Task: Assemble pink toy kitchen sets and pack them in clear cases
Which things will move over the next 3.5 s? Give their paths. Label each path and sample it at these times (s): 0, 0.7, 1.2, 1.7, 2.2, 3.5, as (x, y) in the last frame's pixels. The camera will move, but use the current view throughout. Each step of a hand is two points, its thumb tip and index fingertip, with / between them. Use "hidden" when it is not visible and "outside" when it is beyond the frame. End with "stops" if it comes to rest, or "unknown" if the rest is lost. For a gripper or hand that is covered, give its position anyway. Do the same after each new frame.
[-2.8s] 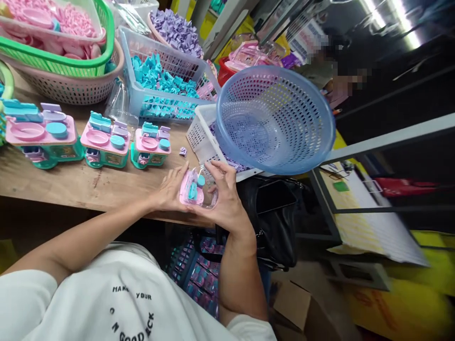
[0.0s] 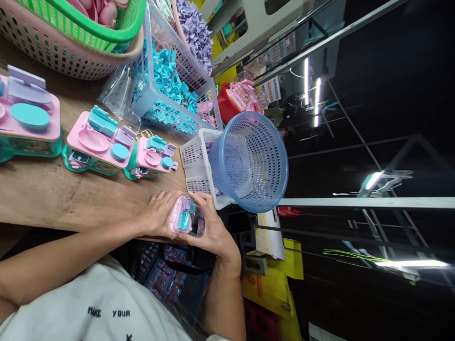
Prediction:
pink and teal toy kitchen set: (185, 216) (182, 214) (161, 193) (154, 197) (132, 196) (168, 188)
round blue plastic colander basket: (250, 162) (250, 162) (250, 162) (250, 162) (250, 162) (267, 166)
left hand: (181, 237)/(187, 196) (178, 236)/(186, 192) (169, 227)/(166, 179) (162, 235)/(164, 193) (127, 225)/(135, 189) (128, 234)/(138, 227)
right hand: (180, 235)/(188, 194) (179, 235)/(188, 192) (185, 204)/(197, 180) (193, 215)/(176, 189) (173, 160)/(165, 154) (216, 196)/(208, 190)

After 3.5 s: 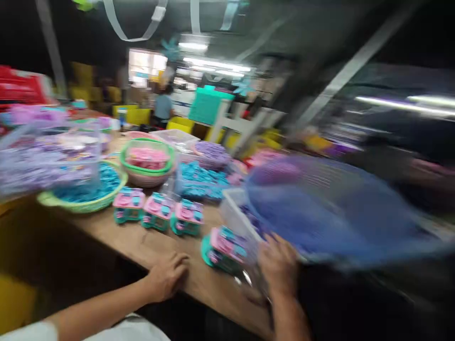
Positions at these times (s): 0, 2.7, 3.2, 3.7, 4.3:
round blue plastic colander basket: (334, 208) hidden hidden hidden (288, 201)

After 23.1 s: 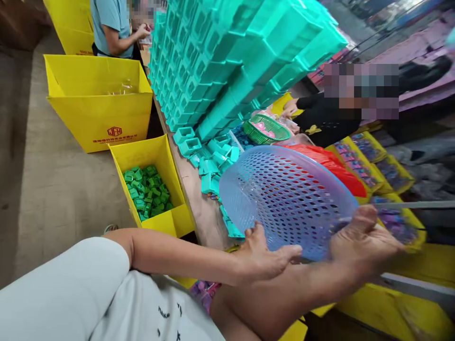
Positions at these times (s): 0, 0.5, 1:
round blue plastic colander basket: (288, 201) (205, 184) (193, 193)
left hand: (309, 245)/(261, 222) (182, 190)/(195, 198) (159, 195)/(171, 206)

